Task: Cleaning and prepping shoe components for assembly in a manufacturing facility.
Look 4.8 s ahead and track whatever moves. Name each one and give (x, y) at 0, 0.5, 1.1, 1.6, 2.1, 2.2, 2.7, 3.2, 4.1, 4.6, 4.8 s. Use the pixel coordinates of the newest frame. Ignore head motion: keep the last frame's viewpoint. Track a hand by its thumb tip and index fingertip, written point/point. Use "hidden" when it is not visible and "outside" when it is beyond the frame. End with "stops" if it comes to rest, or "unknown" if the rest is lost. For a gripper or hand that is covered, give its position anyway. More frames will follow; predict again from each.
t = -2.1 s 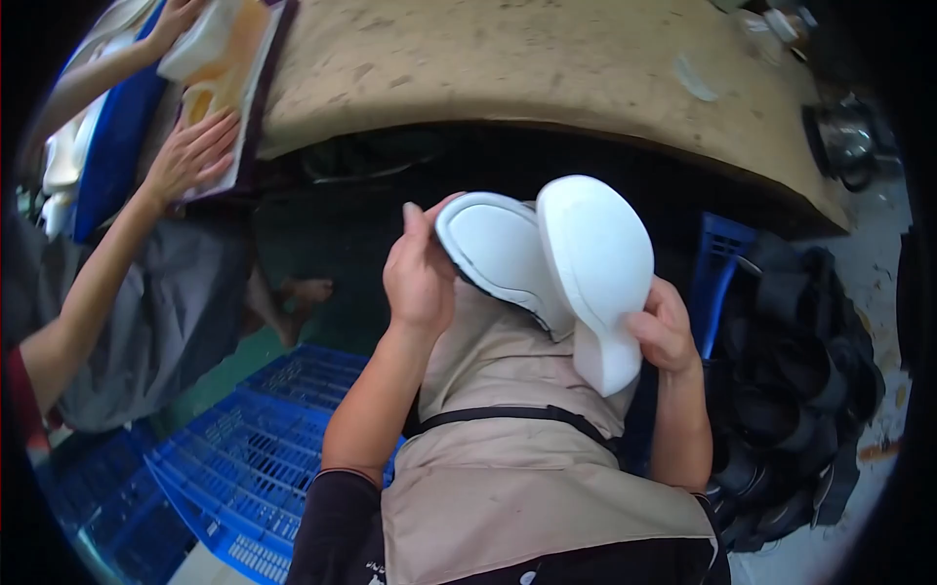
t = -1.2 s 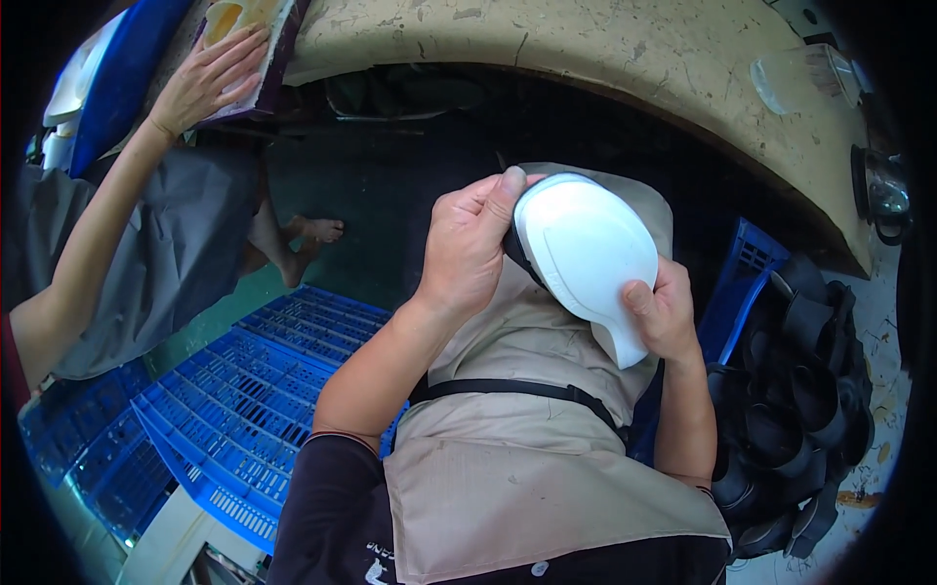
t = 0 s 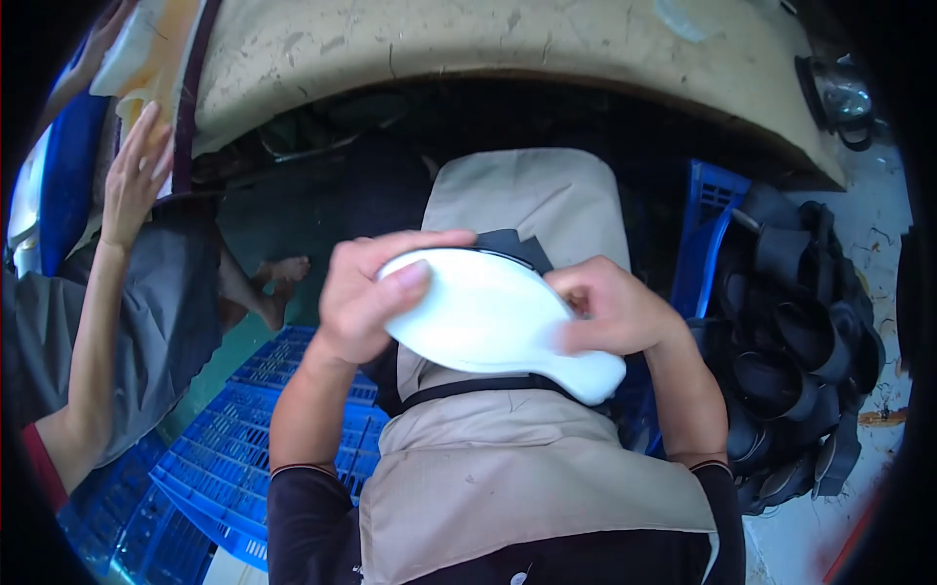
white wedge shoe sole: (495, 319) (575, 254) (501, 229) (485, 227) (455, 179) (440, 165) (485, 159) (470, 194) (468, 219) (415, 161) (407, 210)
black sandal upper with insole: (505, 246) (483, 246) (444, 247) (440, 254) (407, 214) (389, 193) (411, 207) (425, 242) (422, 237) (487, 178) (464, 236)
left hand: (407, 284)/(453, 235) (429, 210)/(450, 159) (401, 161)/(446, 157) (406, 160)/(446, 162) (385, 119)/(420, 118) (372, 99)/(409, 96) (408, 88)/(445, 72) (436, 206)/(436, 156) (412, 241)/(417, 189) (403, 174)/(379, 149) (407, 219)/(400, 193)
right hand: (560, 348)/(532, 306) (642, 291)/(564, 181) (511, 287)/(495, 227) (497, 271)/(483, 227) (464, 234)/(459, 164) (450, 224)/(451, 139) (483, 238)/(466, 164) (461, 263)/(457, 196) (442, 279)/(463, 200) (459, 256)/(489, 159) (492, 224)/(481, 213)

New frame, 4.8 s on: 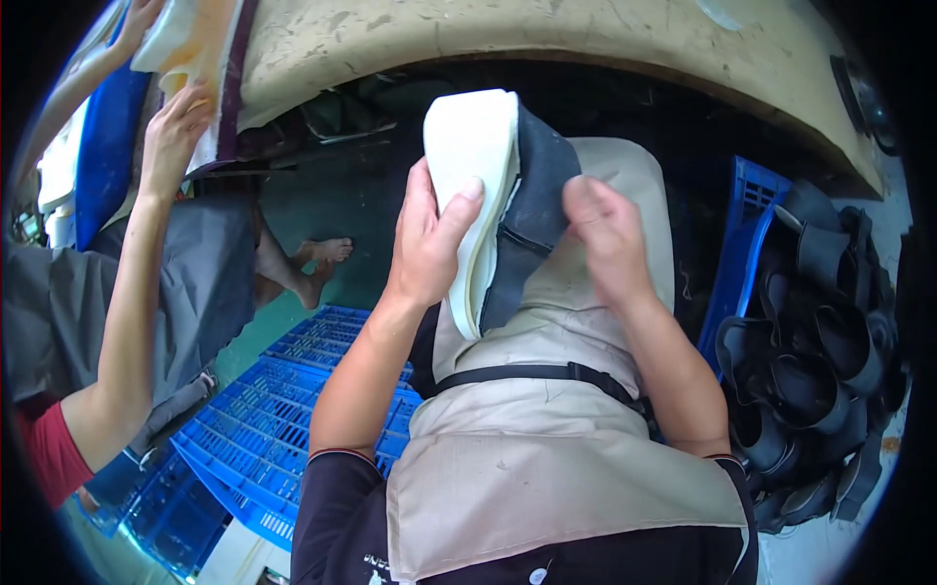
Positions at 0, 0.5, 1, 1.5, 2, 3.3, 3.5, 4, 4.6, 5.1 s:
white wedge shoe sole: (473, 175) (481, 215) (462, 203) (446, 191) (435, 192) (411, 185) (407, 176) (430, 186) (454, 189) (454, 181)
black sandal upper with insole: (530, 205) (533, 243) (512, 234) (493, 222) (481, 218) (459, 203) (468, 196) (513, 214) (532, 218) (536, 213)
left hand: (476, 181)/(464, 160) (484, 212)/(482, 204) (466, 206)/(465, 208) (447, 195)/(446, 193) (432, 192)/(443, 198) (413, 192)/(420, 194) (400, 183)/(426, 174) (424, 214)/(442, 171) (464, 224)/(464, 171) (458, 209)/(466, 164)
right hand: (561, 193)/(547, 184) (539, 226)/(530, 202) (507, 218)/(503, 201) (481, 296)/(491, 252) (471, 270)/(473, 245) (441, 238)/(445, 238) (456, 242)/(467, 242) (542, 137)/(526, 158) (573, 167)/(548, 145) (584, 167)/(554, 141)

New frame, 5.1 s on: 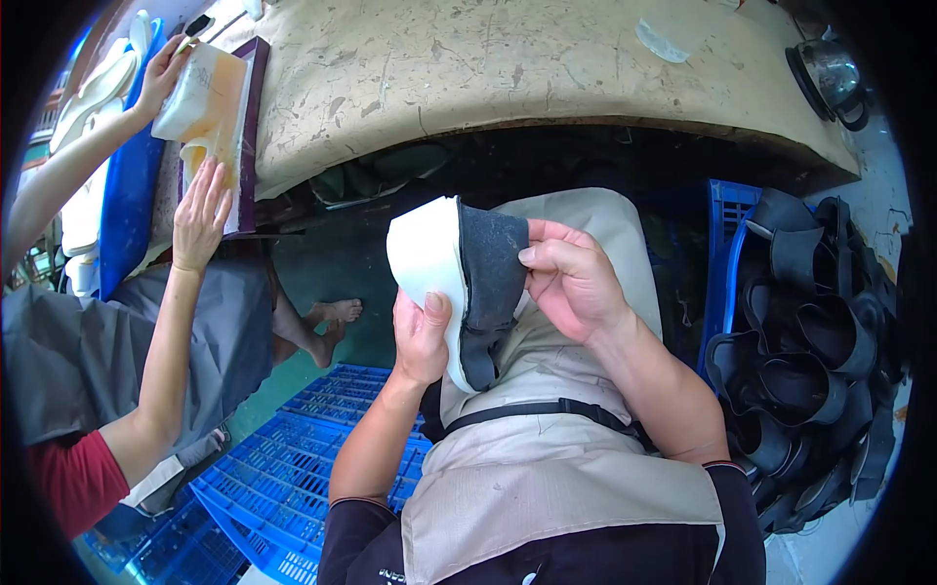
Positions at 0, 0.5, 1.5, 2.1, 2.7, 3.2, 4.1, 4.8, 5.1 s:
white wedge shoe sole: (430, 269) (416, 253) (295, 327) (271, 213) (453, 159) (374, 189) (331, 217) (339, 233) (352, 238)
black sandal upper with insole: (490, 285) (481, 269) (349, 340) (344, 336) (430, 268) (363, 302) (347, 289) (351, 302) (362, 306)
clear plastic bottle with needle tip: (684, 23) (684, 23) (684, 23) (684, 23) (684, 23) (691, 24) (590, 209) (602, 205) (593, 211)
left hand: (435, 289)/(441, 251) (418, 277)/(433, 244) (239, 324)/(289, 254) (333, 377)/(239, 262) (420, 266)/(408, 197) (353, 295)/(335, 229) (343, 306)/(311, 238) (337, 307)/(321, 242) (342, 313)/(331, 249)
right hand: (518, 248)/(497, 231) (518, 251)/(488, 220) (381, 308)/(350, 233) (395, 308)/(364, 217) (721, 11)/(779, 1) outside (530, 234)/(465, 175) (524, 241)/(462, 190) (524, 245)/(447, 198)

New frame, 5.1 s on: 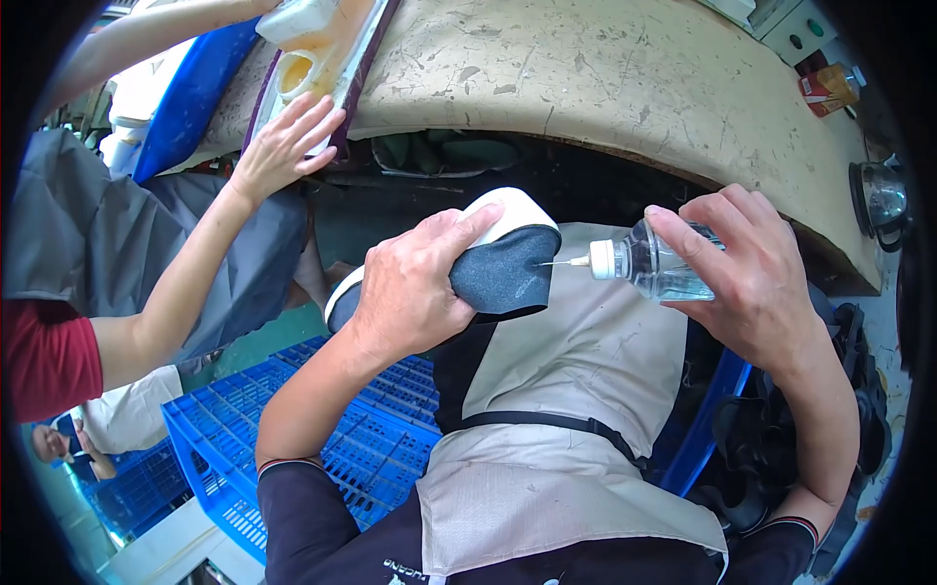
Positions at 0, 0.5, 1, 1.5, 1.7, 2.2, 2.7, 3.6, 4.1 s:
white wedge shoe sole: (508, 209) (515, 222) (519, 217) (556, 202) (586, 146) (617, 126) (579, 187) (537, 223) (617, 324)
black sandal upper with insole: (495, 278) (500, 288) (503, 279) (532, 270) (545, 241) (604, 232) (576, 264) (530, 297) (612, 370)
clear plastic bottle with needle tip: (671, 260) (673, 244) (680, 258) (691, 247) (766, 178) (791, 124) stops
left hand: (463, 279)/(487, 211) (465, 289)/(492, 226) (477, 285)/(499, 221) (505, 276)/(530, 204) (539, 252)/(549, 157) (603, 222)/(578, 151) (560, 256)/(567, 194) (522, 284)/(521, 233) (588, 350)/(597, 346)
right hand: (678, 269)/(658, 211) (684, 262)/(660, 197) (697, 274)/(675, 212) (723, 270)/(718, 188) (789, 204)/(805, 120) (725, 220)/(787, 161) (620, 255)/(605, 197) (566, 273)/(559, 243) (626, 371)/(633, 348)

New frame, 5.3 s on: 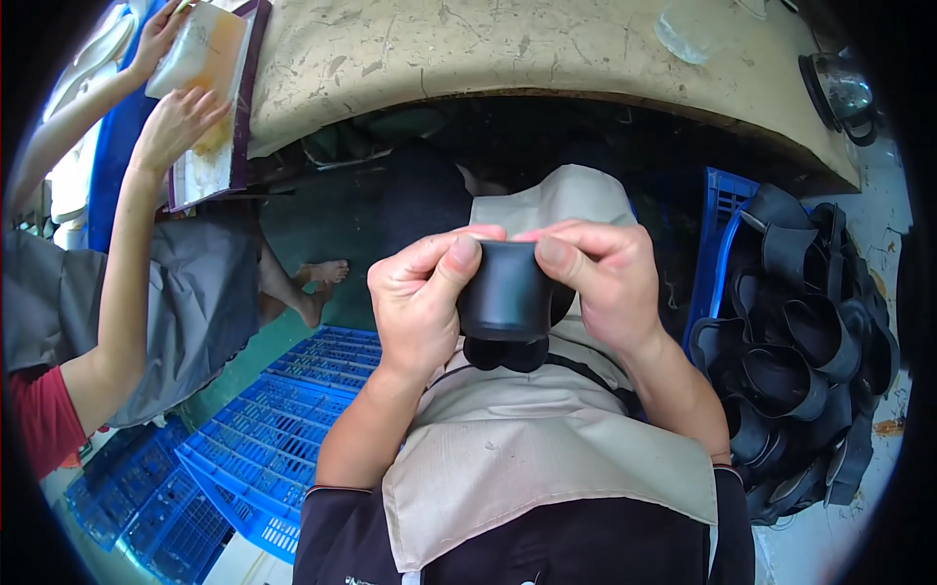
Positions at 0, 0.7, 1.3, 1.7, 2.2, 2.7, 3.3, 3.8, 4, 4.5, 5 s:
black sandal upper with insole: (508, 300) (510, 284) (471, 266) (455, 278) (455, 261) (373, 166) (416, 253) (419, 258) (424, 270) (418, 282) (439, 277)
left hand: (475, 244)/(486, 238) (503, 325)/(478, 234) (461, 203)/(455, 231) (430, 203)/(430, 236) (452, 295)/(446, 207) (290, 251)/(280, 232) (397, 237)/(389, 173) (386, 203)/(390, 171) (385, 206)/(395, 181) (379, 211)/(378, 194) (396, 190)/(416, 196)
right hand: (533, 250)/(527, 252) (483, 187)/(489, 194) (480, 319)/(468, 192) (456, 321)/(442, 234) (446, 305)/(456, 181) (488, 179)/(502, 109) (431, 193)/(403, 160) (417, 176)/(395, 146) (417, 189)/(400, 163) (415, 191)/(418, 183) (431, 185)/(442, 205)

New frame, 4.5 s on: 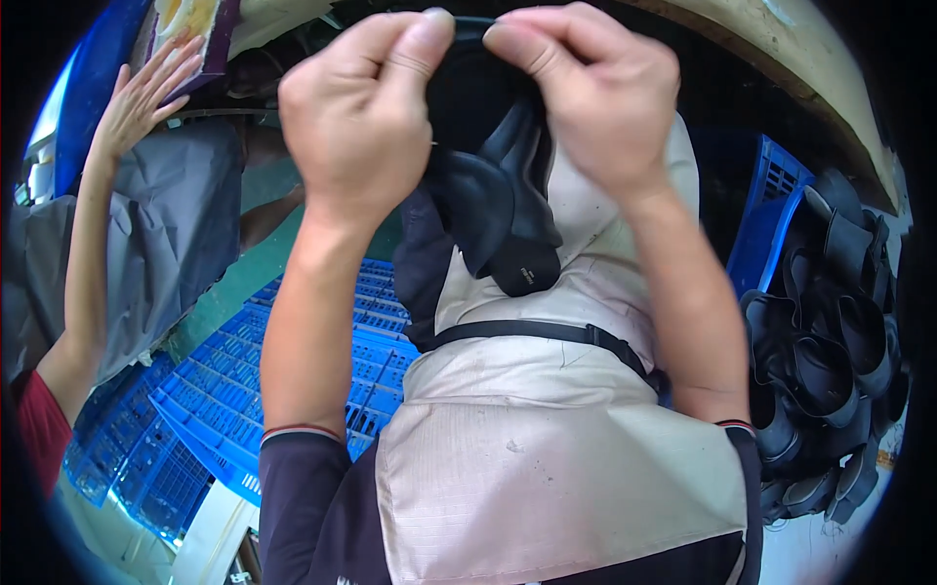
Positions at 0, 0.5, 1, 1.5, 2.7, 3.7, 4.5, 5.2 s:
black sandal upper with insole: (490, 168) (524, 169) (575, 187) (555, 189) (418, 175) (374, 252) (673, 189) (599, 157)
left hand: (447, 31)/(446, 12) (476, 16)/(502, 36) (516, 58)/(553, 98) (465, 64)/(533, 87) (338, 77)/(415, 89) (246, 207)/(313, 181) (610, 45)/outside (596, 7)/(574, 67)
right hand: (514, 18)/(515, 14) (544, 15)/(546, 57) (553, 33)/(587, 100) (545, 61)/(569, 126) (488, 265)/(531, 250) (362, 173)/(404, 218) (677, 56)/outside (614, 67)/(592, 80)

